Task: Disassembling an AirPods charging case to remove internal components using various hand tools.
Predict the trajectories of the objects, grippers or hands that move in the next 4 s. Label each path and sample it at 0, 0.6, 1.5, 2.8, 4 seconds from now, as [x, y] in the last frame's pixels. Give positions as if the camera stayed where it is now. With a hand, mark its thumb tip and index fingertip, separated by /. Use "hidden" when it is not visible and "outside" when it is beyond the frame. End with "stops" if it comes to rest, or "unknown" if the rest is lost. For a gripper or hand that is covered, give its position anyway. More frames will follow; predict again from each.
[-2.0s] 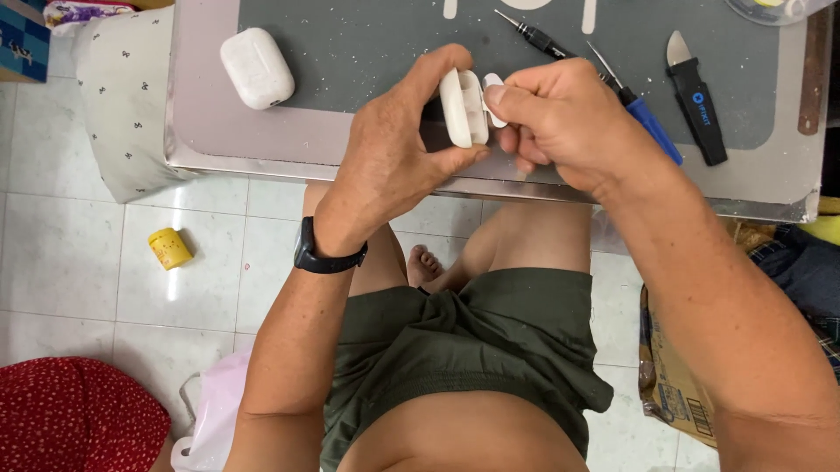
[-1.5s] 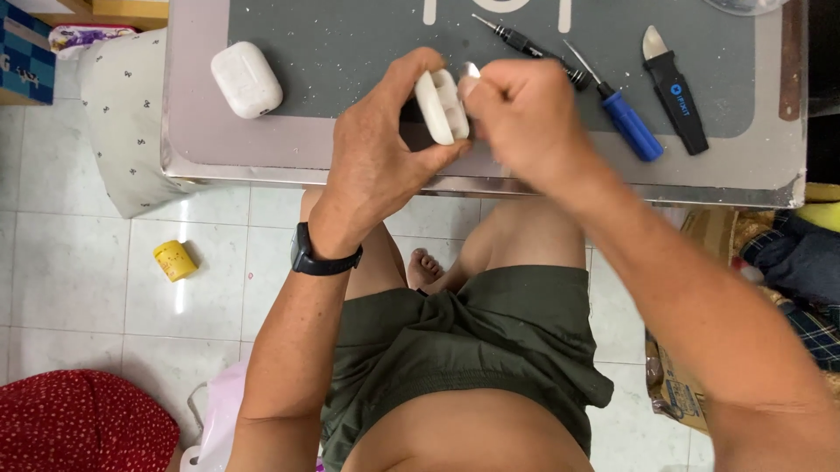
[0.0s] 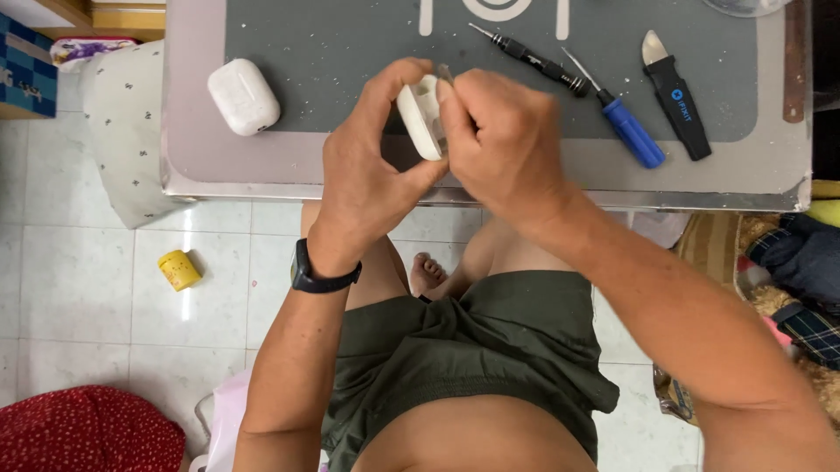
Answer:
white charging case outer shell: [425, 121] [425, 113] [440, 123] [435, 120] [451, 136]
white charging case lid: [416, 123] [408, 113] [430, 127] [418, 123] [439, 137]
inner case assembly with circuit board and coil: [432, 111] [433, 105] [449, 114] [446, 113] [458, 129]
small T-shaped metal pry tool: [445, 79] [460, 67] [469, 131] [478, 109] [460, 115]
left hand: [444, 152]/[422, 73] [454, 147]/[414, 62] [466, 153]/[438, 78] [466, 160]/[427, 73] [475, 169]/[455, 95]
right hand: [453, 83]/[488, 127] [450, 68]/[479, 123] [488, 138]/[523, 169] [481, 111]/[505, 163] [481, 119]/[511, 155]

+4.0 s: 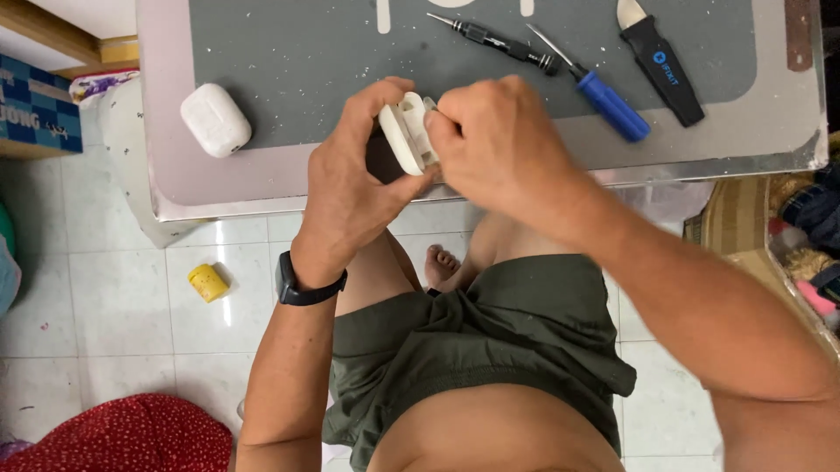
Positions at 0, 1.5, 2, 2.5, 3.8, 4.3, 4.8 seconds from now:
white charging case outer shell: [412, 136] [392, 108] [394, 108] [399, 114] [388, 88] [377, 133] [377, 133]
white charging case lid: [400, 139] [382, 113] [381, 113] [384, 116] [322, 57] [302, 26] [302, 26]
inner case assembly with circuit board and coil: [419, 128] [396, 98] [399, 97] [408, 96] [407, 66] [422, 57] [442, 39]
small T-shaped metal pry tool: [430, 110] [469, 55] stops
left hand: [442, 166]/[409, 95] [419, 135]/[374, 56] [424, 140]/[376, 59] [420, 138]/[377, 59] [358, 80]/[321, 24] [418, 134]/[371, 29] [321, 93]/[291, 59]
right hand: [446, 114]/[481, 147] [430, 99]/[433, 123] [435, 99]/[439, 114] [437, 95]/[428, 115] [436, 70]/[429, 89] [447, 58]/[437, 74] [464, 46]/[455, 53]

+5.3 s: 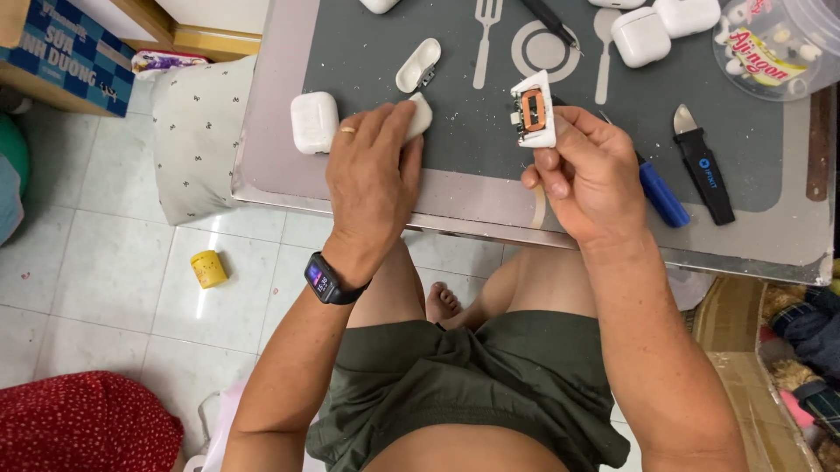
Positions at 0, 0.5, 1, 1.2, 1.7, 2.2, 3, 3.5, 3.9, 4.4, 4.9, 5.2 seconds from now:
white charging case outer shell: [416, 117] [422, 134] [423, 150] [416, 153] [423, 155] [423, 153] [384, 123] stops
inner case assembly with circuit board and coil: [533, 110] [548, 114] [558, 139] [555, 142] [559, 146] [558, 146] [536, 148] [517, 145] [522, 145] [515, 147] [512, 152] [511, 152]
left hand: [415, 134]/[416, 104] [421, 149]/[414, 100] [427, 165]/[416, 109] [428, 172]/[405, 115] [425, 167]/[402, 120] [424, 163]/[403, 120] [504, 195]/[482, 128] [527, 178]/[511, 105] [529, 189]/[527, 105] [523, 184]/[516, 105] [519, 184]/[512, 111] [516, 183]/[512, 112]
right hand: [549, 119]/[534, 117] [561, 135]/[548, 137] [574, 155]/[564, 154] [570, 159]/[561, 154] [572, 155]/[560, 157] [570, 156]/[559, 160] [561, 154]/[541, 148] [549, 152]/[523, 148] [544, 149]/[523, 181] [536, 153]/[518, 194] [535, 155]/[517, 190] [535, 156]/[511, 183]

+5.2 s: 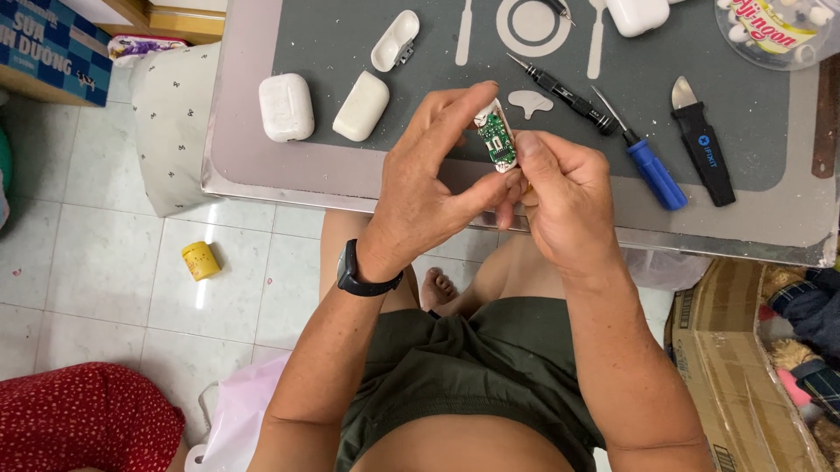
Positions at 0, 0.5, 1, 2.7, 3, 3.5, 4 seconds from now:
inner case assembly with circuit board and coil: [496, 135] [495, 137] [495, 158] [499, 146] [505, 148] stops
blue-handled screwdriver: [646, 161] [646, 161] [646, 161] hidden [632, 65] stops
black precision screwdriver: [564, 93] [564, 93] [564, 93] [564, 93] [574, 98] [649, 126] [618, 144]
left hand: [502, 168]/[494, 90] [505, 165]/[489, 101] [483, 176]/[472, 145] [493, 164]/[505, 111] [504, 161]/[504, 134] [511, 162]/[505, 137] [509, 163]/[508, 139]
right hand: [522, 138]/[497, 169] [524, 138]/[491, 143] [574, 155]/[547, 137] unknown

